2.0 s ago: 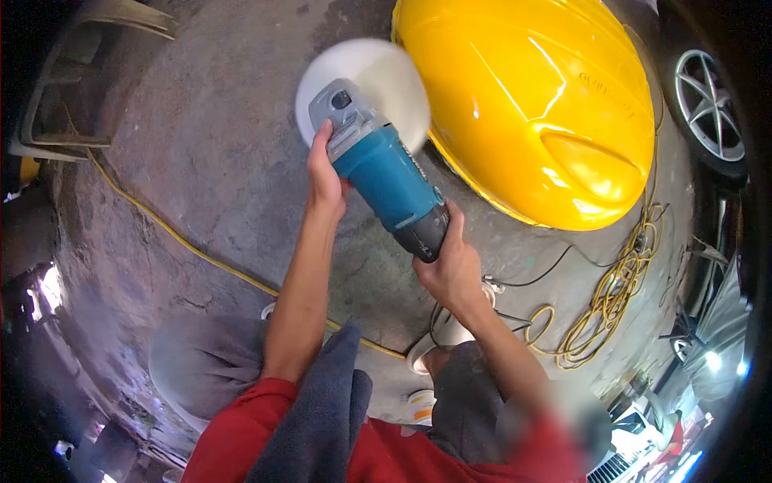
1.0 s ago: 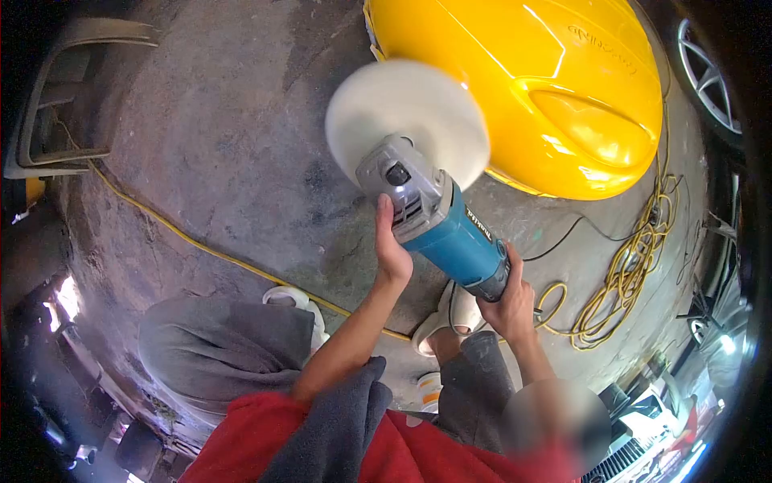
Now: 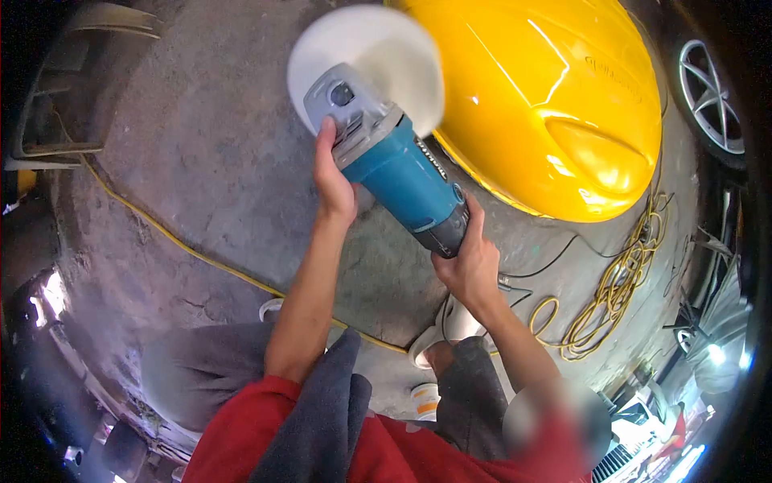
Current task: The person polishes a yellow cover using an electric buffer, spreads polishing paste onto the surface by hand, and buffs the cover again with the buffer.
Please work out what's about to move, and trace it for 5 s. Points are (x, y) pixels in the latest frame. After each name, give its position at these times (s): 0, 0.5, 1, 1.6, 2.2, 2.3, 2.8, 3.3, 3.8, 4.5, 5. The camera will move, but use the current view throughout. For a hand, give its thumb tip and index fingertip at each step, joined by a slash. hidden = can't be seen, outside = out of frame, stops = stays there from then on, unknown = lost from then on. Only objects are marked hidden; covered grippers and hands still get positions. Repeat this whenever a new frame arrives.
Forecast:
blue electric buffer with white pad: (379, 151) (370, 151) (374, 141) (368, 145) (376, 153) (406, 188) (519, 296) (439, 71) (492, 98) (460, 148) (480, 143)
left hand: (322, 121)/(351, 111) (319, 124)/(341, 118) (317, 93)/(340, 87) (315, 103)/(335, 100) (318, 120)/(346, 112) (351, 163)/(379, 147) (516, 278)/(506, 261) outside/(401, 26) (498, 6)/(462, 27) (462, 54)/(445, 72) (496, 54)/(476, 69)
right hand: (442, 250)/(469, 194) (427, 249)/(455, 196) (424, 246)/(463, 188) (419, 247)/(453, 194) (436, 267)/(467, 207) (462, 289)/(488, 232) (515, 358)/(547, 322) (443, 260)/(479, 189) (454, 284)/(496, 217) (428, 313)/(469, 245) (430, 307)/(479, 247)

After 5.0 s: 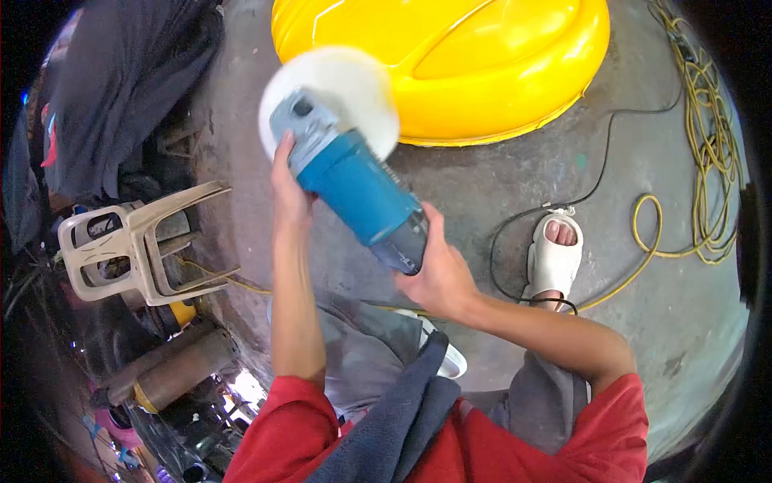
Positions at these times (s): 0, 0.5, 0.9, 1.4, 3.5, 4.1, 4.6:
blue electric buffer with white pad: (334, 163) (302, 129) (302, 146) (305, 134) (379, 61) (428, 43) (356, 111)
left hand: (286, 133)/(312, 127) (253, 105)/(290, 99) (251, 123)/(285, 118) (250, 108)/(281, 101) unknown
right hand: (403, 270)/(430, 207) (379, 241)/(410, 164) (371, 254)/(401, 177) (369, 243)/(400, 170) (414, 202)/(429, 109) (452, 166)/(473, 91) (391, 227)/(395, 169)

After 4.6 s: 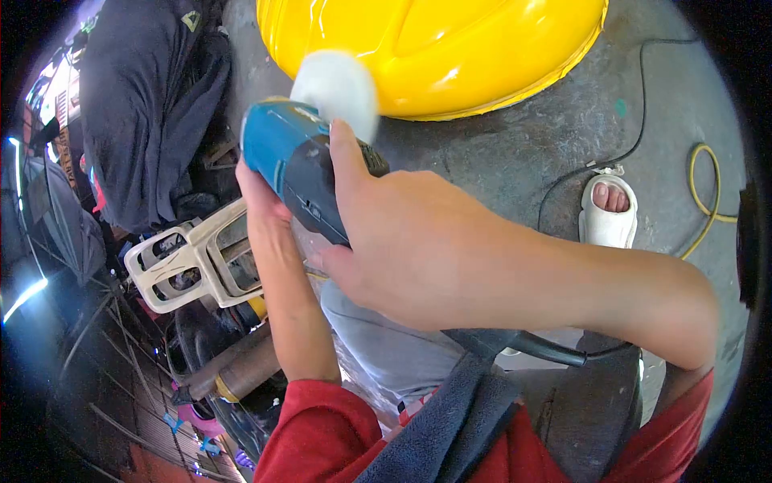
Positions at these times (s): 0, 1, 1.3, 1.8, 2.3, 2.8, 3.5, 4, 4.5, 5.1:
blue electric buffer with white pad: (296, 139) (312, 154) (322, 85) (315, 158) (338, 137) (421, 203) (454, 203) (690, 107) (565, 204) (655, 129)
right hand: (350, 247)/(362, 178) (414, 268)/(409, 167) (420, 230)/(436, 122) (413, 258)/(410, 165) (432, 265)/(443, 173) (550, 279)/(519, 186) (570, 270)/(558, 184) (698, 260)/(732, 191) (643, 298)/(661, 215) (681, 281)/(716, 204)

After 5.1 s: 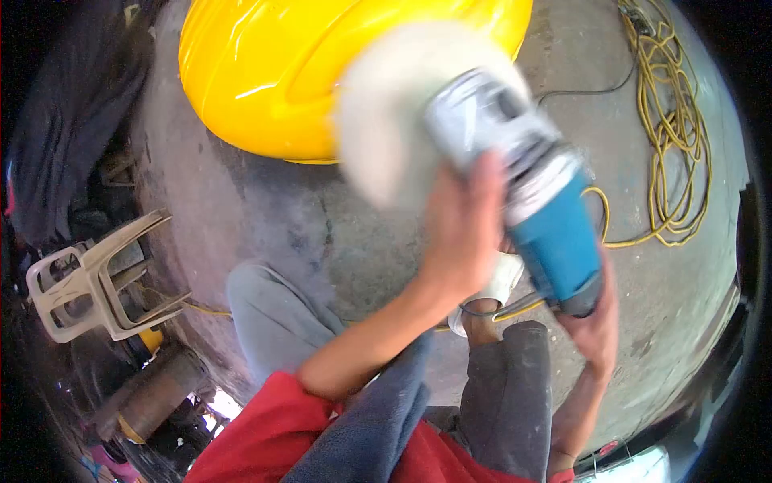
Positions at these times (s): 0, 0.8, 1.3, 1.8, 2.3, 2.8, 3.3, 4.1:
blue electric buffer with white pad: (528, 181) (624, 105) (488, 227) (633, 69) (573, 153) (374, 245) (543, 192) (592, 128)
left hand: (485, 172)/(472, 167) (653, 94)/(586, 77) (493, 228)/(465, 189) (653, 45)/(585, 35) (606, 160)/(555, 133) (343, 258)/(350, 232) (567, 209)/(518, 182) (625, 128)/(572, 88)
right hand: (557, 306)/(596, 239) (614, 233)/(636, 180) (528, 325)/(554, 257) (641, 198)/(648, 146) (580, 277)/(608, 211) (485, 306)/(474, 246) (532, 295)/(554, 241) (564, 231)/(566, 210)

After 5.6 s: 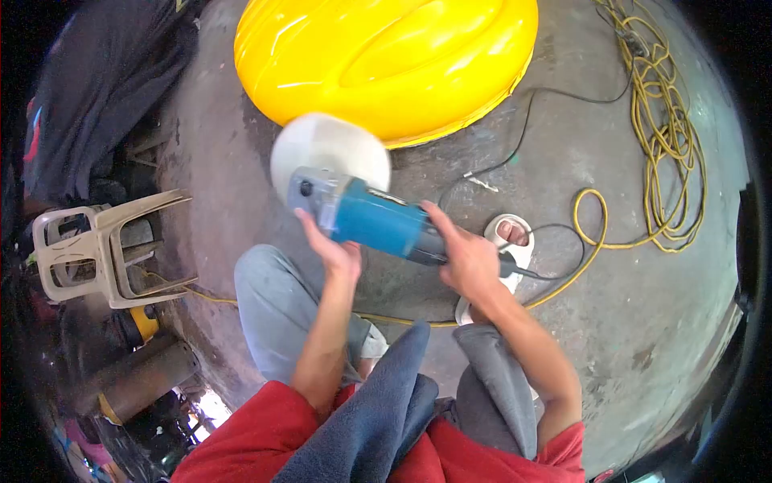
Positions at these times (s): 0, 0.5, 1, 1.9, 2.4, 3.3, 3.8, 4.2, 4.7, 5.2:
blue electric buffer with white pad: (353, 209) (440, 215) (322, 198) (386, 200) (448, 210) (478, 199) (480, 201) (502, 188) (371, 197) (198, 246)
left hand: (298, 210)/(327, 189) (387, 214)/(409, 195) (277, 202)/(297, 183) (333, 196)/(355, 179) (394, 208)/(413, 192) (422, 179)/(448, 168) (433, 176)/(443, 168) (461, 158)/(468, 157) (316, 189)/(337, 177) (153, 260)/(169, 238)
right hand: (452, 264)/(432, 205) (518, 264)/(512, 211) (420, 229)/(391, 181) (486, 241)/(470, 184) (536, 249)/(525, 195) (553, 246)/(553, 194) (536, 254)/(546, 200) (535, 263)/(551, 209) (470, 253)/(458, 191) (568, 341)/(585, 332)

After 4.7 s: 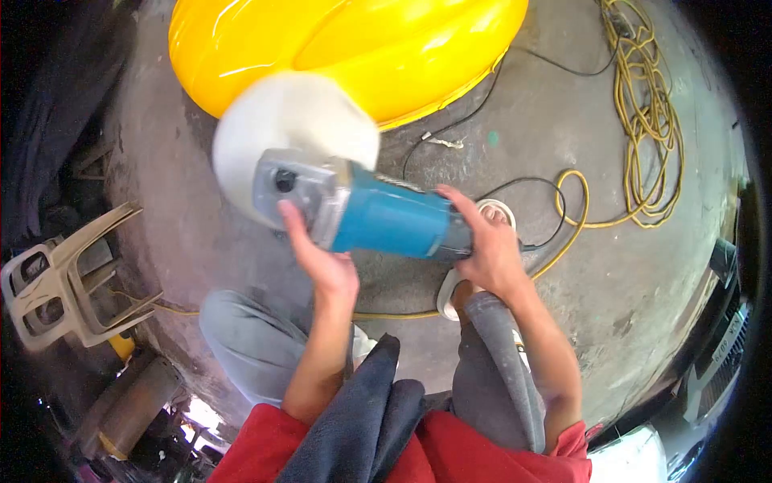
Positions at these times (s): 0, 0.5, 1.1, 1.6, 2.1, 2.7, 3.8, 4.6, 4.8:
blue electric buffer with white pad: (345, 205) (155, 285) (168, 290) (166, 284) (168, 284) (158, 378) hidden (69, 193) (88, 178)
left hand: (279, 207)/(300, 182) (112, 313)/(124, 279) (124, 311)/(143, 277) (126, 300)/(144, 265) (131, 301)/(148, 270) (134, 414)/(136, 382) unknown
right hand: (460, 256)/(446, 190) (556, 325)/(572, 314) (554, 346)/(566, 342) (562, 347)/(573, 343) (583, 334)/(592, 329) outside outside outside outside

